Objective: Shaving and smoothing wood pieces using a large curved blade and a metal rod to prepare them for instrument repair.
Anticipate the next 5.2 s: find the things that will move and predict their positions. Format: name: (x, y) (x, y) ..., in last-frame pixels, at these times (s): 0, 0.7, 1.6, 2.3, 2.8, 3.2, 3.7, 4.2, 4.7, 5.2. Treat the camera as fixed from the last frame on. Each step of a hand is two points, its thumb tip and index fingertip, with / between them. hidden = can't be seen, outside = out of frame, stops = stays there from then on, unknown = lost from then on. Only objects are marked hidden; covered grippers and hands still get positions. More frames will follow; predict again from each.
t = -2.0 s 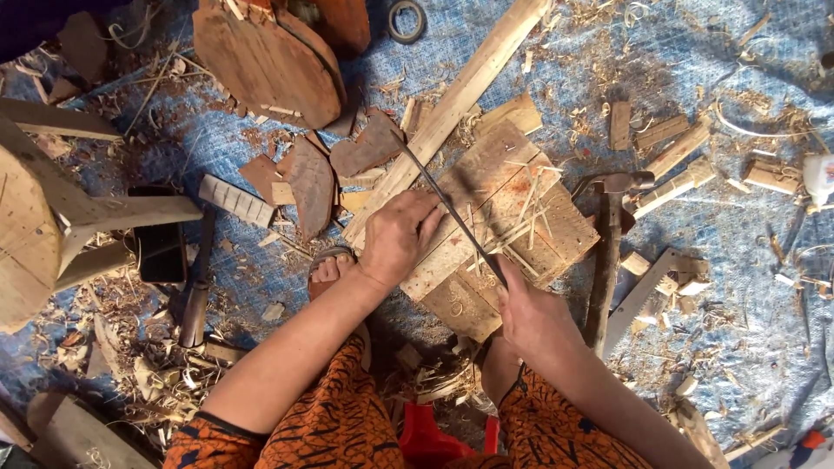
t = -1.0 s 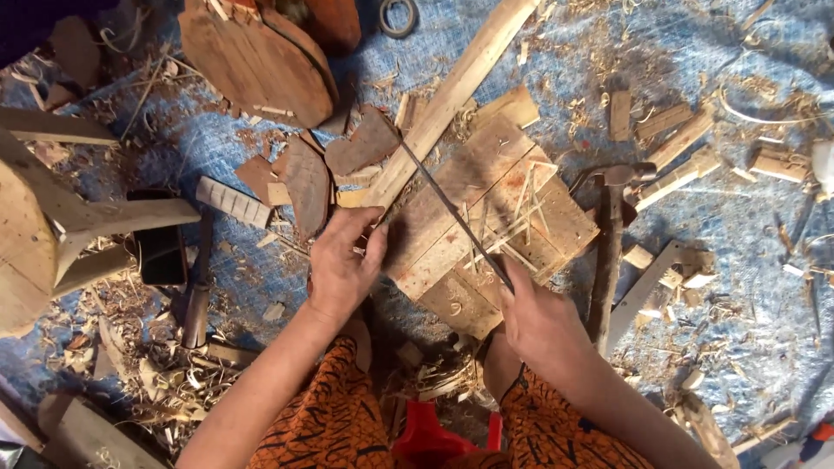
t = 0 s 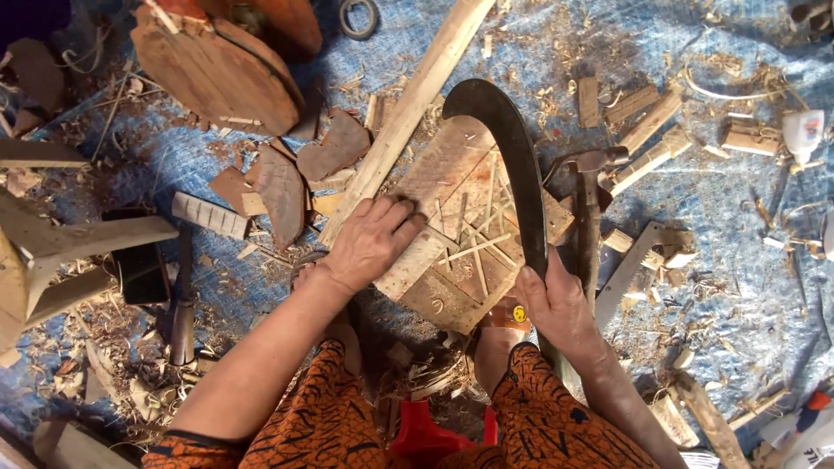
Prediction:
large curved blade: (521, 163) (571, 156) (594, 153) (461, 148) (458, 227) (548, 245) (433, 194) (429, 196) (432, 199) (527, 149)
thin wooden stick: hidden (486, 179) (477, 224) (456, 241) (315, 228) (395, 212) (427, 213) stops
left hand: (420, 223)/(421, 219) (459, 211)/(483, 189) (471, 212)/(473, 199) (426, 243)/(434, 227) (316, 224)/(317, 219) (395, 211)/(399, 209) (425, 215)/(427, 207) (425, 210)/(428, 206) (426, 208)/(429, 204) (435, 220)/(436, 219)
right hand: (529, 267)/(519, 264) (553, 262)/(544, 236) (562, 270)/(558, 236) (491, 249)/(487, 259) (508, 302)/(505, 317) (568, 330)/(554, 329) (490, 277)/(478, 250) (488, 279)/(479, 245) (493, 278)/(486, 244) (538, 267)/(538, 267)

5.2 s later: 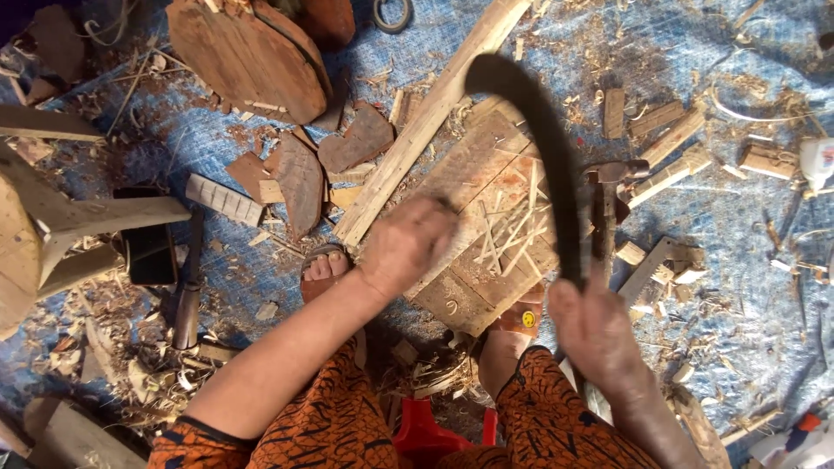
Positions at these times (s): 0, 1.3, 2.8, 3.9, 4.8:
large curved blade: (555, 159) (471, 189) (453, 187) (447, 196) (444, 202)
thin wooden stick: (453, 215) (444, 189) (447, 195) (410, 193) (435, 184)
left hand: (455, 223)/(456, 222) (448, 200)/(449, 189) (443, 199)/(449, 190) (416, 212)/(412, 197) (440, 189)/(443, 183)
right hand: (557, 279)/(555, 279) (516, 286)/(518, 252) (502, 281)/(501, 237) (494, 283)/(492, 241) (487, 268)/(475, 229)

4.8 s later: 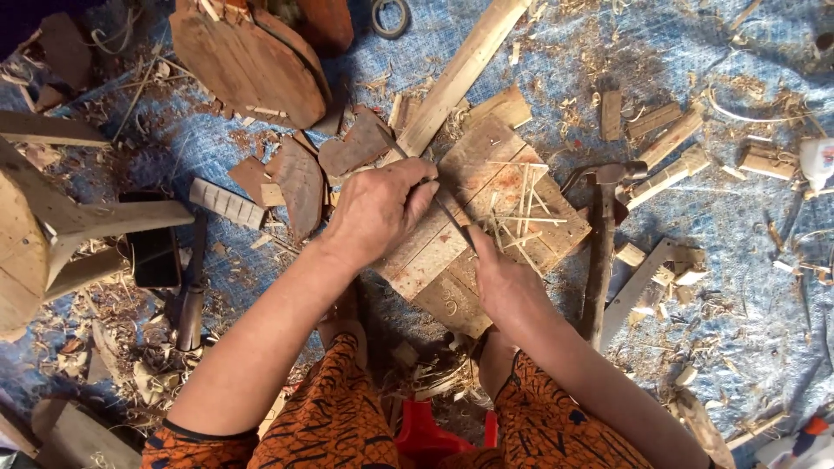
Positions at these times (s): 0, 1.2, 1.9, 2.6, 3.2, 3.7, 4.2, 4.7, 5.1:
large curved blade: (440, 199) (488, 178) (469, 185) (442, 200) (442, 195) (443, 198) (435, 195) (432, 191) (433, 214)
thin wooden stick: (430, 181) (409, 190) (435, 220) (439, 211) (440, 207) (433, 211) (424, 202) (412, 204) (429, 193)
left hand: (434, 185)/(437, 180) (393, 202)/(410, 197) (439, 222)/(442, 212) (438, 215)/(440, 208) (439, 208)/(441, 205) (439, 212)/(436, 199) (399, 218)/(396, 196) (425, 221)/(408, 173) (436, 204)/(433, 182)
right hand: (485, 263)/(472, 225) (515, 265)/(510, 233) (507, 275)/(496, 243) (498, 277)/(488, 239) (497, 278)/(491, 239) (494, 278)/(489, 239) (494, 270)/(487, 231) (483, 265)/(475, 230) (481, 266)/(466, 223)

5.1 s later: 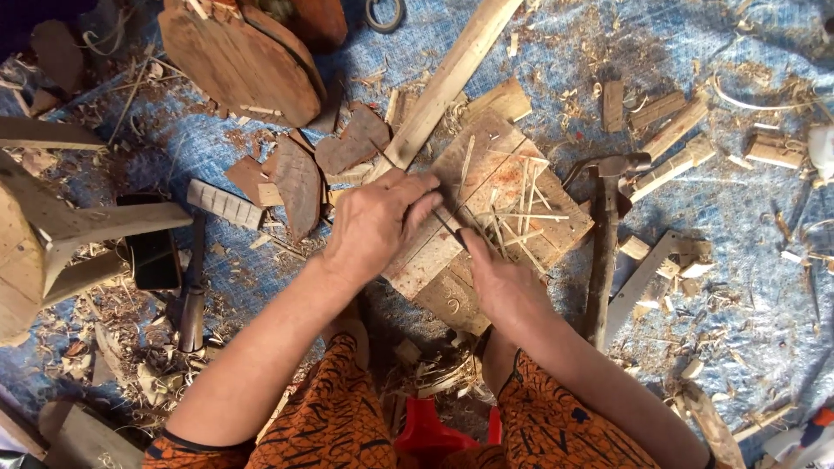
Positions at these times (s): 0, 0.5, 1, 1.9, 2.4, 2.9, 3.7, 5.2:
large curved blade: (438, 215) (436, 204) (648, 185) (674, 201) (681, 201) (654, 199) (638, 191) (513, 203)
thin wooden stick: (434, 193) (413, 188) hidden hidden hidden hidden hidden hidden
bunch of thin wooden sticks: (521, 216) (521, 216) (521, 216) (518, 228) (538, 244) (521, 263) (538, 205) (237, 266)
left hand: (440, 204)/(438, 182) (412, 192)/(412, 192) (473, 224)/(475, 201) (530, 160)/(520, 155) (530, 220)/(540, 206) (472, 268)/(526, 229) (491, 218)/(486, 211) (213, 245)/(217, 241)
right hand: (486, 267)/(471, 224) (488, 279)/(474, 238) (606, 275)/(608, 253) (631, 288)/(628, 284) (633, 288)/(629, 271) (614, 285)/(610, 264) (597, 281)/(588, 270) (509, 289)/(507, 280)

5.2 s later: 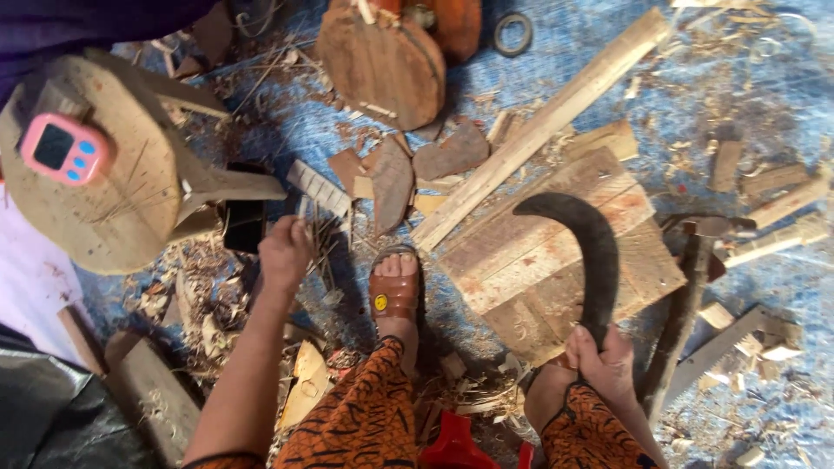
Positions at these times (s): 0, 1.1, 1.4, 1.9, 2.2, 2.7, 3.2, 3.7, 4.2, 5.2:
large curved blade: (597, 248) (498, 244) (494, 248) (482, 237) (609, 197) (618, 247) (611, 250) (609, 248) (681, 255) (736, 294)
bunch of thin wooden sticks: (319, 250) (344, 252) stops
small wood strip: hidden (553, 276) (549, 274) (550, 266) (513, 335) hidden hidden hidden hidden hidden
long pale wooden plank: (541, 130) (541, 130) (541, 130) (541, 130) (541, 130) (541, 130) (541, 130) (541, 130) (541, 130) (552, 150)
heart-shaped brown wood piece: (452, 152) (452, 152) (452, 152) (452, 152) (452, 152) (452, 152) (452, 152) (432, 226) (397, 216) (418, 231)
half-round brown wood piece: (391, 182) (391, 182) (391, 182) (391, 182) (391, 182) (391, 182) (392, 163) hidden hidden (369, 243)
left hand: (304, 226)/(305, 223) (530, 297)/(536, 327) (526, 290)/(530, 325) (510, 285)/(515, 316) (456, 348)/(475, 368) (306, 267)/(289, 265) (414, 208)/(421, 177) (390, 240)/(416, 215) (365, 246)/(377, 219) (427, 243)/(456, 254)
right hand: (575, 333)/(574, 324) (556, 323)/(551, 293) (558, 314)/(552, 293) (554, 308)/(546, 291) (611, 275)/(626, 271) (615, 319)/(615, 302) (609, 315)/(607, 300) (609, 314)/(607, 301) (648, 331)/(637, 313) (656, 349)/(660, 330)

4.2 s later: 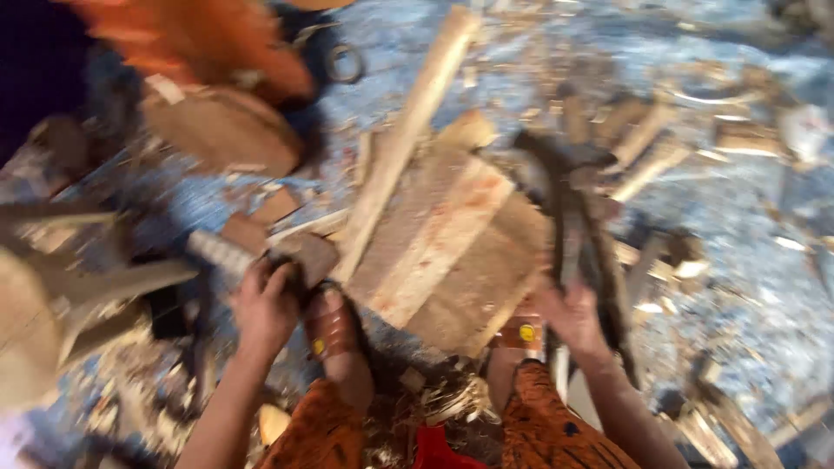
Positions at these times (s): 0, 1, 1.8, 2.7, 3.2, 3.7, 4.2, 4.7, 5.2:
large curved blade: (558, 202) (620, 219) (412, 246) (486, 193) (530, 178) (459, 191) (435, 192) (420, 208) (421, 230)
long pale wooden plank: (404, 143) (392, 152) (432, 121) stops
short flat wooden slat: (310, 228) hidden (433, 269) (432, 203) (423, 210) (427, 206) (420, 210) (410, 213) (402, 228)
left hand: (289, 292)/(290, 263) (320, 273)/(356, 272) (398, 277)/(410, 290) (409, 271)/(439, 254) (407, 214)/(405, 211) (410, 211)/(398, 210) (409, 216)/(398, 218) (400, 222)/(388, 219) (395, 235)/(382, 234)
right hand: (555, 280)/(542, 266) (577, 292)/(574, 274) (502, 273)/(486, 261) (511, 277)/(492, 280) (551, 323)/(548, 271) (520, 297)/(525, 264) (505, 288)/(512, 267) (483, 292)/(478, 257) (483, 302)/(473, 267)

